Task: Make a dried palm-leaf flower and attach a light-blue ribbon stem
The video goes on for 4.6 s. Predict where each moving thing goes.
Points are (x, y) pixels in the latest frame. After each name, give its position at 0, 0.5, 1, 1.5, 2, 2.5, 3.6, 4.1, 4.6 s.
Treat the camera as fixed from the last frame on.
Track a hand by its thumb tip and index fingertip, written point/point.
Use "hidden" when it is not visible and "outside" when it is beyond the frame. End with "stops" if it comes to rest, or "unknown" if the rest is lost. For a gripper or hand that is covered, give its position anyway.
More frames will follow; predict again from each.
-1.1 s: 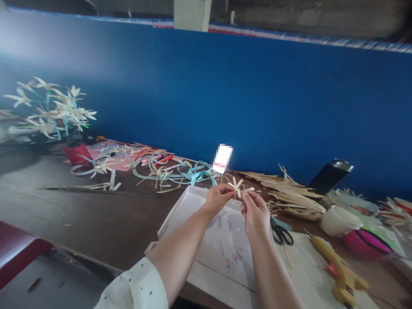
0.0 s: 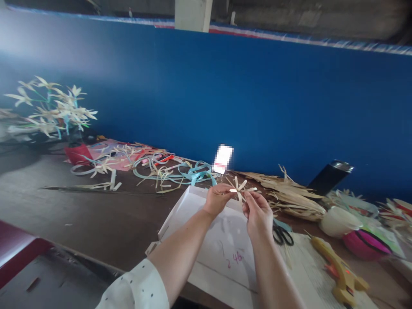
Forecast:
yellow hot glue gun: (338, 268) (338, 268) (338, 268) (338, 268) (338, 268) (338, 268) (338, 268) (343, 269) (319, 254)

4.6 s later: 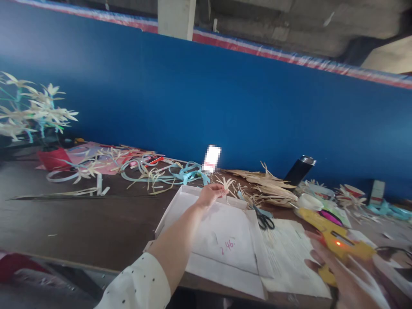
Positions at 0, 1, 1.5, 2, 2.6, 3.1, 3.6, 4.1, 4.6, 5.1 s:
yellow hot glue gun: (293, 230) (255, 209) stops

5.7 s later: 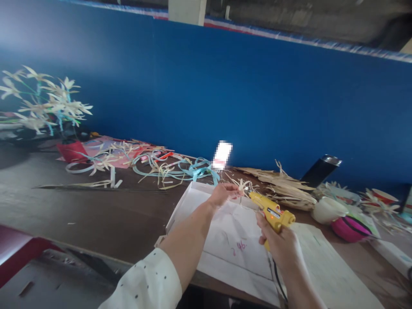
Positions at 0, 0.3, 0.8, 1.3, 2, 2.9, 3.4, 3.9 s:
yellow hot glue gun: (272, 211) (273, 212) (275, 214) (277, 224) (283, 229) hidden hidden (332, 248)
left hand: (246, 193)/(242, 193) (245, 193)/(242, 192) (243, 189)/(240, 190) (241, 190)/(238, 191) (241, 192)/(238, 193) (241, 193)/(238, 193) (241, 193)/(238, 194) (235, 185)/(232, 186)
right hand: (258, 213)/(258, 226) (258, 214)/(260, 232) (260, 215)/(262, 231) (263, 229)/(269, 247) (267, 234)/(270, 246) unknown

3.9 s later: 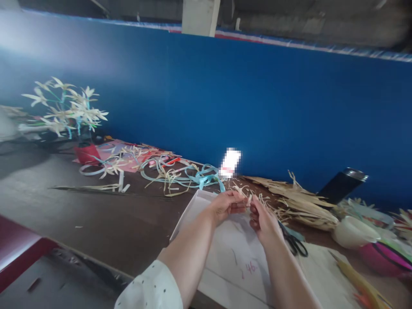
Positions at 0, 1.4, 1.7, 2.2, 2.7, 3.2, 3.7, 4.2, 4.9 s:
left hand: (244, 196)/(241, 198) (249, 200)/(248, 201) (248, 200)/(250, 200) (250, 199)/(250, 200) (249, 199)/(251, 199) (249, 199)/(251, 200) (250, 199)/(248, 200) stops
right hand: (254, 195)/(252, 202) (263, 198)/(264, 198) (263, 198)/(263, 198) (264, 197)/(263, 199) (263, 197)/(263, 200) (263, 197)/(263, 200) (261, 197)/(262, 200) (261, 197)/(261, 200) (255, 199)/(258, 199)

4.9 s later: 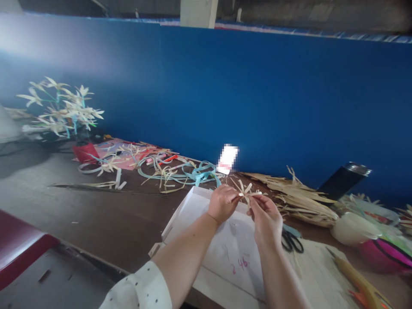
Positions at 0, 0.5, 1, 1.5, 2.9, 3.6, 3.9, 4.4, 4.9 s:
dried palm-leaf flower: (245, 194) (245, 194) (246, 195) (245, 194) (244, 193) (243, 191) (247, 194) (255, 193) (253, 193)
left hand: (243, 196)/(241, 198) (244, 196)/(240, 199) (243, 196)/(240, 200) (242, 195)/(240, 199) (241, 195)/(238, 200) (241, 194)/(238, 198) (243, 196)/(242, 200) (248, 198)/(250, 198) (247, 197)/(248, 200)

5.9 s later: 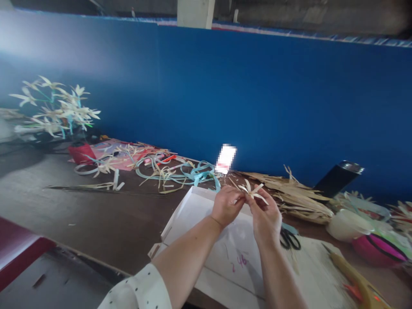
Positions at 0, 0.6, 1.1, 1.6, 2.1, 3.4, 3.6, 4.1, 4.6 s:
right hand: (248, 194)/(256, 186) (249, 195)/(256, 186) (247, 195)/(257, 186) (248, 195)/(254, 187) (249, 195)/(255, 186) (248, 196)/(249, 195) stops

